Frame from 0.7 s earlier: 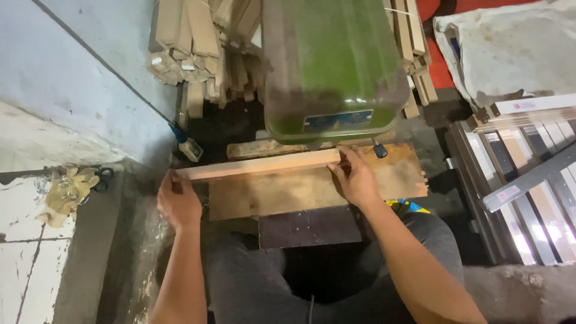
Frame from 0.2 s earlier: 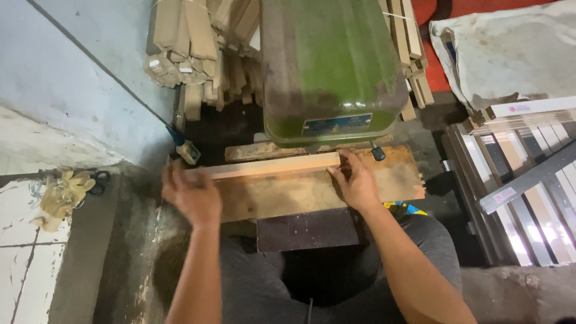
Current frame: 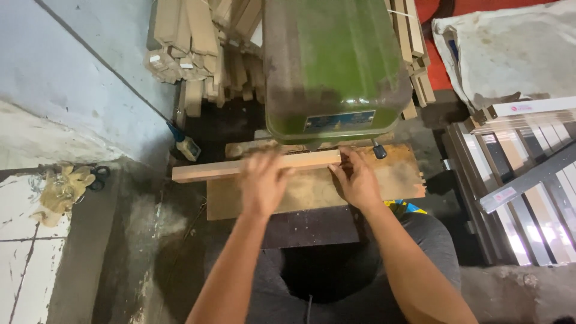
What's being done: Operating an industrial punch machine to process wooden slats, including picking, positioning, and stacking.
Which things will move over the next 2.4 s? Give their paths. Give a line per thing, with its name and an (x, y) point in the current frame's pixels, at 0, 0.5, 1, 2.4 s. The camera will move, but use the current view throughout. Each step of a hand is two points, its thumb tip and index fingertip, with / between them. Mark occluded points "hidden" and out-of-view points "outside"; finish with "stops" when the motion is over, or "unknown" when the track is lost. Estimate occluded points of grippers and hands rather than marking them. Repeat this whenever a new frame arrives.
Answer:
machine feed lever with black knob: (379, 149) (378, 152) (384, 145) (390, 144)
left hand: (295, 166)/(284, 149) (308, 163)/(300, 155) (307, 166)/(299, 153) (303, 161)/(297, 152)
right hand: (329, 169)/(338, 152) (388, 153)/(381, 156) (370, 145)/(374, 156) (368, 135)/(363, 140)

